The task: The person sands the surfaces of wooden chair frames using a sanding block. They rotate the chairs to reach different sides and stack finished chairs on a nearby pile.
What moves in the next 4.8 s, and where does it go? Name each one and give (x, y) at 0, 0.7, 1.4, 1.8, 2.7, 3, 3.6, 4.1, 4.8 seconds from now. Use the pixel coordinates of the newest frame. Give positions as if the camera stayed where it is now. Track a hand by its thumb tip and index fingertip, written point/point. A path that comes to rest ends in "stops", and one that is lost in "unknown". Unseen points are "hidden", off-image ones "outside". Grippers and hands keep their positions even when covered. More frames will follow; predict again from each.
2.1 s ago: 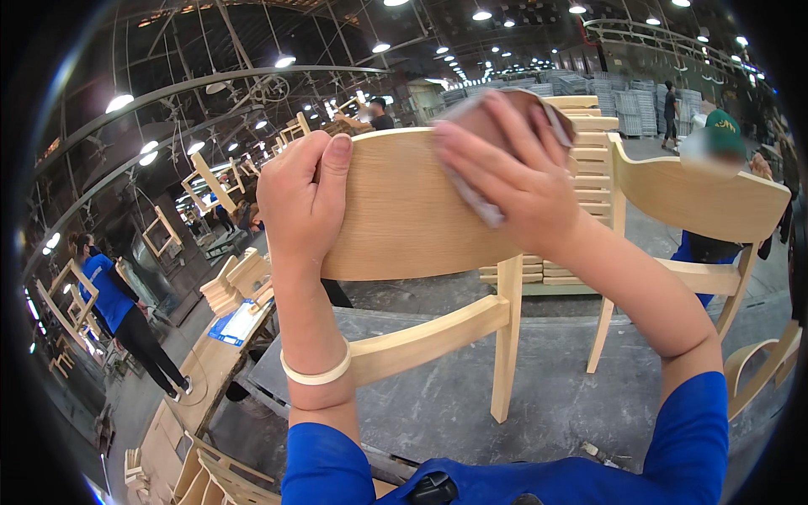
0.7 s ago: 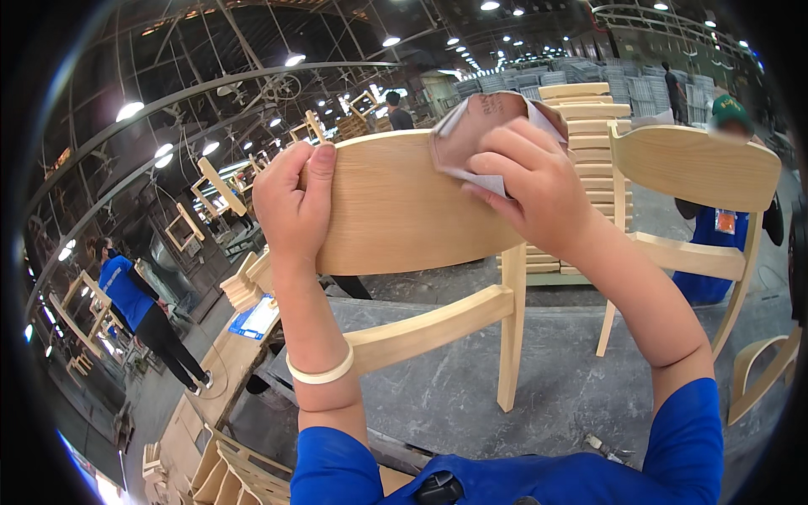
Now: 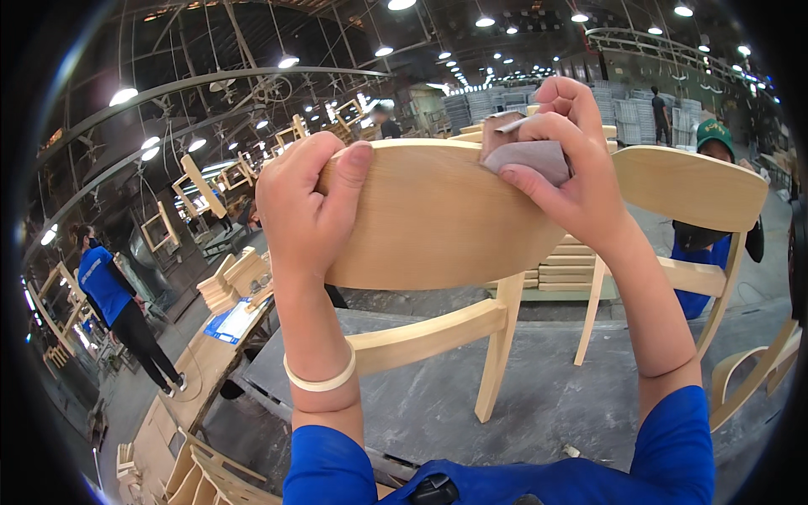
light wooden chair frame with curved backrest: (423, 237) (444, 228) (444, 225) (440, 222) (449, 212) (454, 208) (450, 211) (441, 215) (434, 226)
folded brown and grey sandpaper: (521, 149) (521, 124) (551, 139) (504, 121) (541, 137) (524, 124) (554, 147) (493, 124) (627, 235)
left hand: (373, 142)/(341, 167) (423, 131)/(376, 156) (417, 135)/(373, 150) (406, 131)/(367, 146) (419, 117)/(392, 139) (417, 115)/(388, 138) (419, 111)/(391, 139) (439, 108)/(400, 141) (377, 128)/(345, 154)
right hand: (509, 170)/(520, 144) (500, 153)/(504, 138) (510, 147)/(524, 135) (490, 156)/(503, 141) (511, 147)/(523, 135) (506, 150)/(518, 139) (516, 148)/(528, 131) (479, 150)/(484, 129) (616, 222)/(624, 223)

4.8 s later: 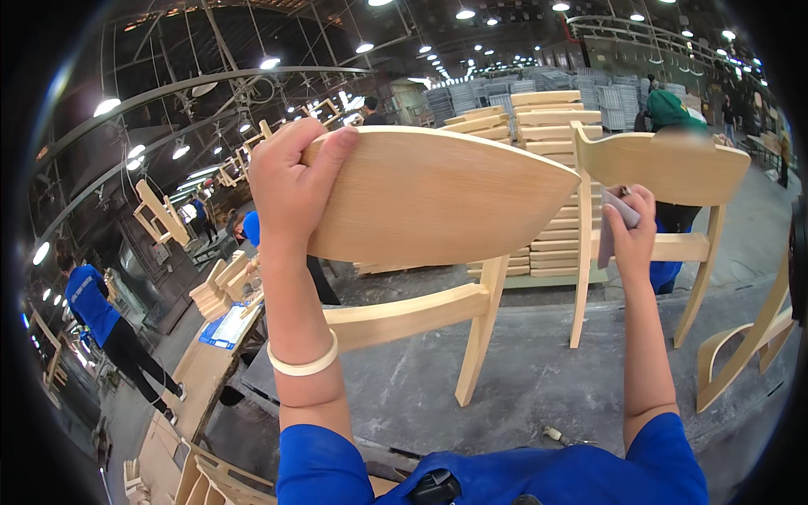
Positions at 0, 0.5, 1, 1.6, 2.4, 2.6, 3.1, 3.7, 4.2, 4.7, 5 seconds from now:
light wooden chair frame with curved backrest: (417, 221) (404, 230) (405, 215) (400, 199) (401, 186) (421, 170) (399, 161) (404, 160) (409, 196) (379, 265) (363, 256)
folded brown and grey sandpaper: (616, 221) (471, 179) (556, 198) (557, 321) (438, 489) (454, 485) (479, 486) (631, 184) (473, 125) (422, 96) (454, 108)
left hand: (353, 125)/(323, 153) (315, 124)/(301, 152) (261, 127)/(275, 137) (304, 94)/(297, 115) (401, 109)/(400, 92) (411, 110)/(411, 94) (308, 132)/(291, 109) (294, 105)/(289, 116) (318, 93)/(305, 104) (286, 100)/(278, 100) (271, 97)/(269, 102)
right hand: (604, 208)/(613, 209) (438, 206)/(426, 172) (545, 188)/(542, 175) (563, 309)/(559, 312) (445, 472)/(421, 460) (454, 471)/(442, 456) (483, 472)/(468, 455) (626, 209)/(610, 175) (448, 136)/(415, 109) (390, 142)/(366, 116) (423, 165)/(397, 118)

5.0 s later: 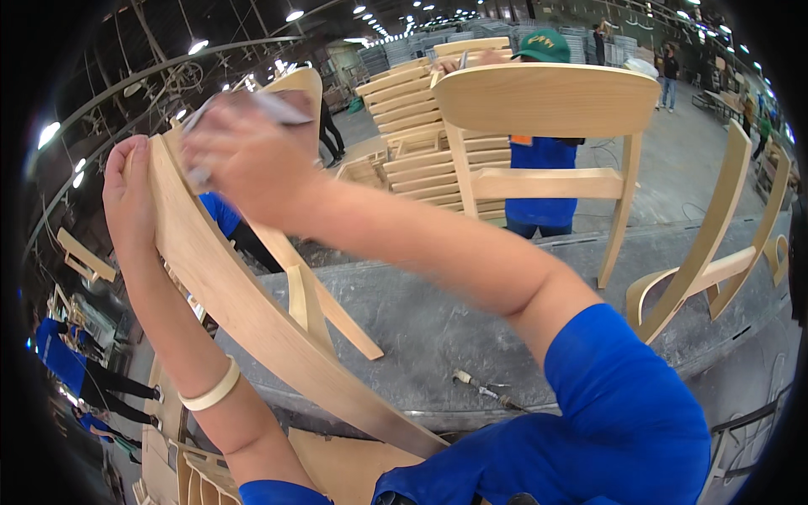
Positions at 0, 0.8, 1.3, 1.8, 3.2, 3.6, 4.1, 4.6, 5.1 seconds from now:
light wooden chair frame with curved backrest: (227, 246) (301, 137) (295, 181) (386, 173) (358, 172) (359, 178) (360, 173) (374, 173) (365, 173)
folded brown and grey sandpaper: (242, 126) (395, 275) (535, 332) (576, 356) (679, 403) (659, 379) (657, 337) (662, 388) (649, 359)
left hand: (137, 151)/(142, 148) (214, 94)/(212, 83) (487, 196)/(452, 127) (640, 353)/(668, 314) (466, 70)/(449, 103) (465, 68)/(451, 93) (466, 70)/(454, 96) (464, 70)/(454, 92) (464, 72)/(456, 98)
right hand: (224, 183)/(196, 157) (386, 287)/(384, 244) (519, 329)/(512, 300) (569, 344)/(563, 328) (591, 425)/(628, 378) (577, 395)/(595, 344) (573, 365)/(586, 315) (580, 383)/(606, 334) (574, 375)/(593, 329)

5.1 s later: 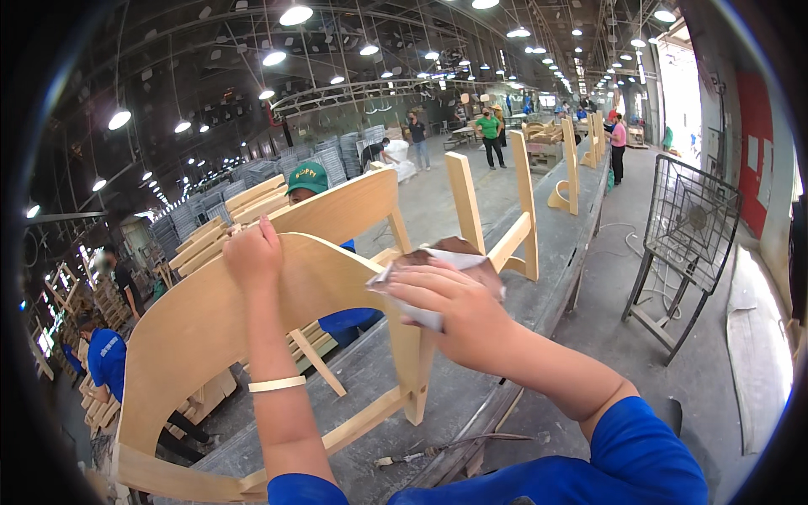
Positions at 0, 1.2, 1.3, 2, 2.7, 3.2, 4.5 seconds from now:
light wooden chair frame with curved backrest: (221, 316) (233, 322) (230, 322) (212, 335) (211, 342) (198, 357) (204, 368)
folded brown and grey sandpaper: (436, 280) (496, 276) (469, 270) (436, 274) (423, 330) (414, 336) (437, 270)
left hand: (263, 217)/(262, 239) (269, 216)/(266, 238) (268, 216)/(265, 239) (275, 215)/(272, 236) (283, 262)/(248, 237) (260, 317)/(225, 297) outside/(117, 482)
right hand: (412, 324)/(393, 288) (476, 299)/(435, 271) (476, 287)/(433, 259) (426, 316)/(423, 254) (444, 327)/(437, 293) (442, 333)/(427, 293) (457, 247)/(446, 244)

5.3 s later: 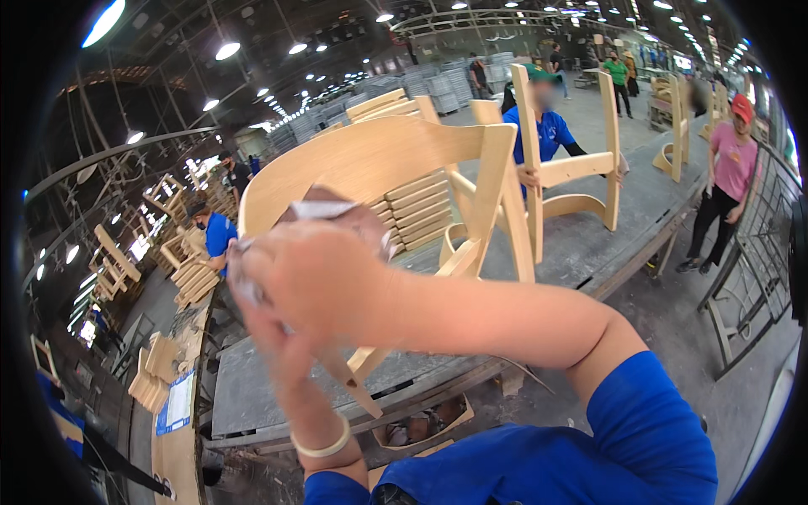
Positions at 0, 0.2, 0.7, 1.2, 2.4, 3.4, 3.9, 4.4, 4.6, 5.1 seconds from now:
light wooden chair frame with curved backrest: (335, 170) (335, 207) (338, 209) (308, 199) (353, 190) (395, 230) (398, 212) (368, 201) (361, 203) (339, 204)
folded brown and grey sandpaper: (309, 240) (300, 320) (339, 338) (312, 254) (415, 134) (450, 139) (464, 141) (492, 301) (528, 306) (489, 280)
left hand: (296, 297)/(245, 256) (259, 305)/(251, 300) (257, 343)/(262, 347) (210, 304)/(230, 291) (299, 142)/(318, 175) (314, 104)/(322, 140) (325, 93)/(319, 127) (298, 106)/(299, 142) (292, 111)/(292, 148) (264, 110)/(257, 130)
right hand: (263, 303)/(257, 277) (268, 381)/(250, 355) (292, 408)/(283, 391) (267, 332)/(284, 314) (404, 103)/(377, 107) (423, 86)/(388, 102) (440, 111)/(413, 85) (492, 303)/(473, 301) (528, 284)/(522, 297) (489, 251)/(485, 241)

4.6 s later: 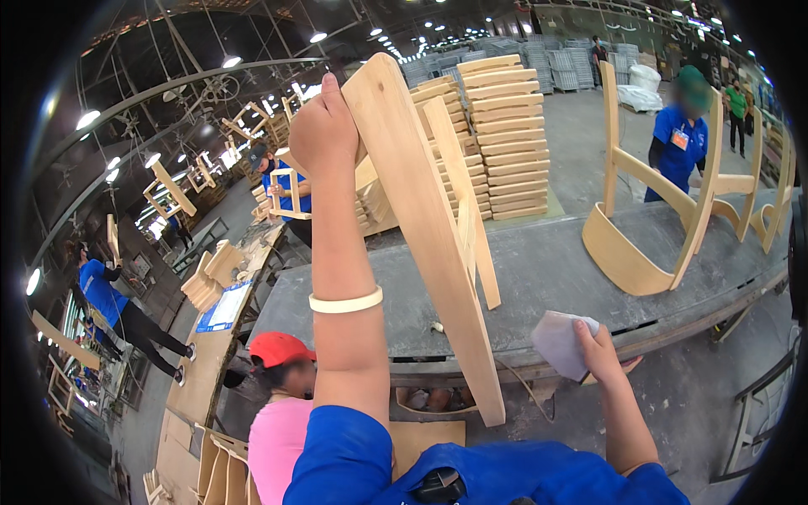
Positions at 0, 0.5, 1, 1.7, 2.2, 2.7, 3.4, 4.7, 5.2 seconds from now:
light wooden chair frame with curved backrest: (404, 183) (395, 172) (369, 146) (415, 160) (442, 89) (545, 111) (588, 138) (587, 161) (585, 195)
folded brown and grey sandpaper: (564, 343) (544, 292) (495, 208) (517, 213) (576, 171) (587, 66) hidden (660, 113) (692, 222)
left hand: (328, 75)/(337, 111) (313, 68)/(313, 85) (307, 72)/(311, 89) (355, 49)/(341, 62) (443, 68)/(403, 56) (565, 100)/(535, 66) (535, 117)/(492, 90) (522, 131)/(498, 113) (445, 154)/(449, 154)
right hand: (574, 321)/(564, 330) (555, 261)/(555, 247) (483, 206)/(486, 203) (522, 218)/(516, 208) (567, 212)/(568, 172) (571, 69)/(571, 57) (631, 103)/(624, 80) (667, 111)/(666, 96) (707, 197)/(695, 183)

